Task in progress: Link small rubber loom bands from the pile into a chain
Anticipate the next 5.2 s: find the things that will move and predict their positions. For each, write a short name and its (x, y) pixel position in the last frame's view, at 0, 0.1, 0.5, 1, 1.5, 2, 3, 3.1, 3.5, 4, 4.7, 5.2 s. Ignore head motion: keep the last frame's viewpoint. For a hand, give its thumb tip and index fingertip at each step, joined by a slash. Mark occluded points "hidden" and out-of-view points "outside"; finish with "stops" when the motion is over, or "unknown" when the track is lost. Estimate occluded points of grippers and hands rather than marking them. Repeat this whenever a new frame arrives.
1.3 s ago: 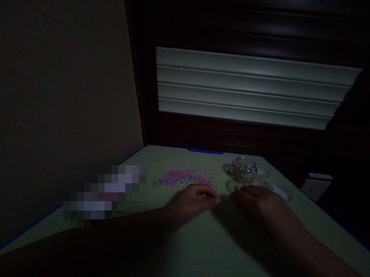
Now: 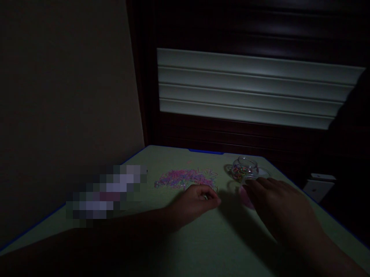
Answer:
small pink loom band: hidden hidden hidden hidden hidden hidden hidden hidden hidden (198, 182) (217, 199) (222, 203)
left hand: (221, 201)/(219, 203) (221, 201)/(219, 204) (214, 199)/(213, 203) (193, 179)/(191, 183) (192, 179)/(190, 184) (192, 179)/(190, 182) (193, 181)/(188, 184) (191, 182)/(188, 186) (187, 185)/(190, 187) (196, 186)/(195, 191) (214, 203)/(217, 206) (216, 209)/(221, 208)
right hand: (253, 194)/(248, 193) (244, 200)/(239, 203) (240, 208)/(237, 215) (240, 209)/(240, 217) (238, 209)/(238, 218) (238, 207)/(237, 217) (237, 210)/(239, 219) (237, 210)/(239, 219) (237, 209)/(237, 218) (238, 209)/(239, 219) (239, 208)/(223, 205) (239, 212)/(232, 219)

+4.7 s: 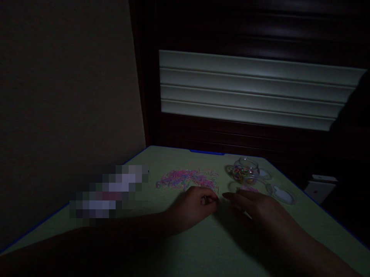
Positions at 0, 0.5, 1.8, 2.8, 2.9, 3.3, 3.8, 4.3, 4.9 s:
small pink loom band: (219, 199) (223, 204) (251, 182) hidden hidden hidden hidden hidden hidden
left hand: (216, 204)/(218, 206) (217, 210)/(222, 209) (218, 210)/(219, 213) (218, 209)/(219, 213) (218, 209)/(219, 213) (213, 203)/(216, 208) (203, 190)/(202, 190) (202, 186)/(199, 188) (199, 184)/(200, 188)
right hand: (240, 209)/(225, 205) (240, 213)/(233, 220) (262, 189)/(254, 188) (247, 196)/(244, 201) (245, 201)/(242, 209) (247, 207)/(241, 214) stops

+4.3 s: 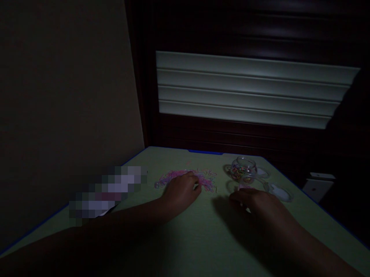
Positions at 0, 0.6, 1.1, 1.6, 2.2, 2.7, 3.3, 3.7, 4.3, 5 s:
small pink loom band: hidden hidden hidden (203, 183) (215, 198) (222, 202) (235, 191) (253, 183) hidden hidden
left hand: (199, 185)/(197, 188) (197, 184)/(198, 187) (200, 186)/(199, 188) (200, 188)/(200, 189) (210, 203)/(210, 203) (212, 208)/(212, 208) (211, 206)/(211, 206) (209, 206)/(210, 206) (209, 204)/(210, 205) (208, 207)/(209, 208)
right hand: (241, 206)/(236, 213) (243, 206)/(237, 215) (243, 207)/(234, 211) (243, 208)/(237, 213) (236, 208)/(235, 213) (236, 207)/(231, 215) (245, 195)/(242, 200) (268, 192)/(258, 190) (269, 193)/(259, 192) (239, 207)/(235, 214)

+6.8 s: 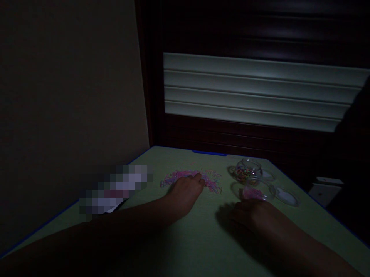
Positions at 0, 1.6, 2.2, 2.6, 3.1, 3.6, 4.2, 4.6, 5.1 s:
small pink loom band: hidden hidden hidden (214, 185) (221, 194) (227, 199) (237, 194) (260, 185) hidden
left hand: (193, 188)/(199, 187) (197, 184)/(201, 183) (198, 186)/(206, 183) (201, 188)/(207, 187) (213, 199)/(217, 196) (216, 205)/(219, 202) (215, 202)/(218, 201) stops

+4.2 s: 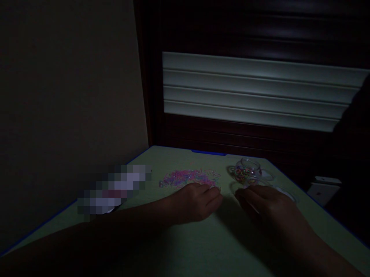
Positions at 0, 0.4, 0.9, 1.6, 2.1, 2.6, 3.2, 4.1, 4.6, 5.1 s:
small pink loom band: (236, 194) (259, 184) hidden hidden hidden hidden hidden hidden hidden hidden
left hand: (214, 202)/(217, 200) (213, 202)/(216, 201) (213, 201)/(216, 201) (201, 191)/(210, 189) (197, 188)/(200, 188) (195, 188)/(200, 188) (195, 189)/(204, 186) (198, 192)/(206, 191) (199, 191)/(207, 189) (216, 192)/(219, 194)
right hand: (246, 200)/(240, 202) (274, 194)/(267, 194) (276, 194)/(266, 194) (248, 206)/(243, 212) (247, 211)/(241, 217) (247, 212)/(239, 217) (247, 213)/(239, 217) (245, 210)/(239, 216) (247, 212)/(238, 216) (251, 212)/(243, 216)

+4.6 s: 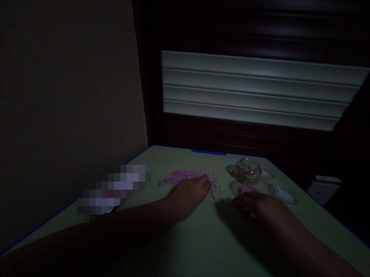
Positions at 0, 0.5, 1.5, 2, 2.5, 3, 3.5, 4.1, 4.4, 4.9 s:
small pink loom band: hidden (220, 191) (225, 201) (227, 200) (228, 201) (232, 200) (236, 197) (259, 184) hidden hidden
left hand: (198, 190)/(207, 188) (216, 191)/(219, 194) (224, 201)/(225, 204) (225, 201)/(225, 204) (225, 202)/(225, 205) (221, 198)/(224, 202) (220, 198)/(222, 201) (220, 200)/(221, 203) stops
right hand: (246, 212)/(237, 215) (251, 211)/(242, 215) (243, 209)/(235, 213) (243, 210)/(235, 211) (244, 210)/(237, 215) (246, 210)/(238, 215) (245, 203)/(239, 207) (273, 194)/(265, 194) (277, 193)/(268, 194) (273, 195)/(262, 191)

